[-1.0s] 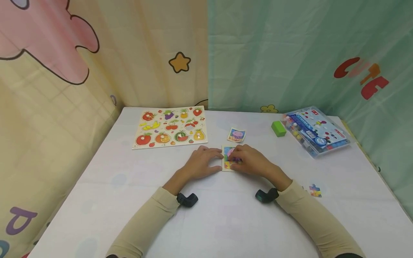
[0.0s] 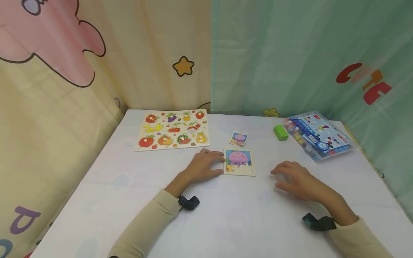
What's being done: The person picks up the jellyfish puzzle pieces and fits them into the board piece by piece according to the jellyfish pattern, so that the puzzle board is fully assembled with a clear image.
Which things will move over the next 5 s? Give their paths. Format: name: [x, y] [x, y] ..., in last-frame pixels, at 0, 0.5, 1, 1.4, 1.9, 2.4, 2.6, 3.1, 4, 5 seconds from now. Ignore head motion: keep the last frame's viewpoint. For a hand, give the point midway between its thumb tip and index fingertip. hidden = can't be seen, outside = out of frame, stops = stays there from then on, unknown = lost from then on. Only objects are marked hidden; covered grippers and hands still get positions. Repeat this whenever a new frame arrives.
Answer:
pink and orange jigsaw piece: hidden [300, 195] [299, 194] [298, 193] [267, 179] [238, 168] stops
right hand: [273, 182] [301, 196] [302, 198] [301, 197] [269, 181] [240, 170] [240, 170] [239, 169] [239, 169] [315, 201]

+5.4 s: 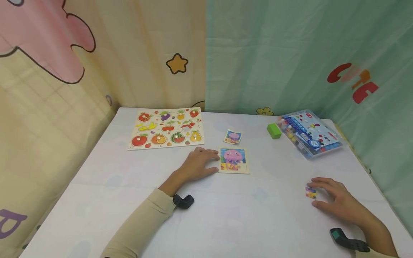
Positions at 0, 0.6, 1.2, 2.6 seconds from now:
blue, purple and yellow jigsaw piece: [310, 192] [310, 191] [282, 180] [243, 165]
right hand: [311, 196] [314, 195] [285, 182] [241, 168]

